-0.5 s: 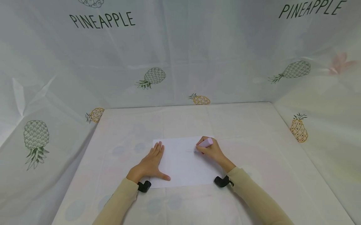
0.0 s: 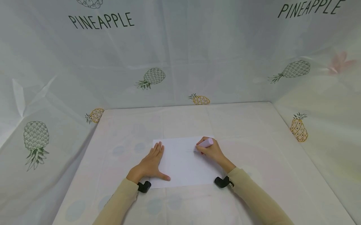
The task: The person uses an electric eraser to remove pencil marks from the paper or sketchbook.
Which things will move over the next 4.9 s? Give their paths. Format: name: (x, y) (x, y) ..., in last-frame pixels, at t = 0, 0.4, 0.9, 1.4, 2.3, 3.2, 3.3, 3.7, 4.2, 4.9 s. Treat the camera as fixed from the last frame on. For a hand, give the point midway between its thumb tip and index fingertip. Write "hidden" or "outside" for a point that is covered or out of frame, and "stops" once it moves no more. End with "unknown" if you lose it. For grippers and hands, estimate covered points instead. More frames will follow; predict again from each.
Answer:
lavender electric eraser: (205, 144) (206, 144) (205, 143) (203, 142) (204, 141) (205, 140) (204, 140) (203, 141) (205, 141) (198, 142)

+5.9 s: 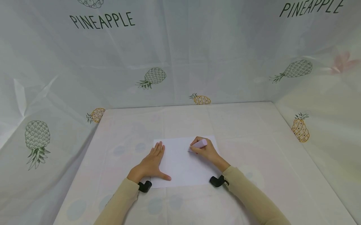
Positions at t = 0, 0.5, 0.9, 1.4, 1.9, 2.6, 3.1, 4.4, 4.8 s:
lavender electric eraser: (199, 144) (199, 145) (201, 145) (203, 145) (206, 145) (207, 145) (206, 145) (206, 145) (201, 145)

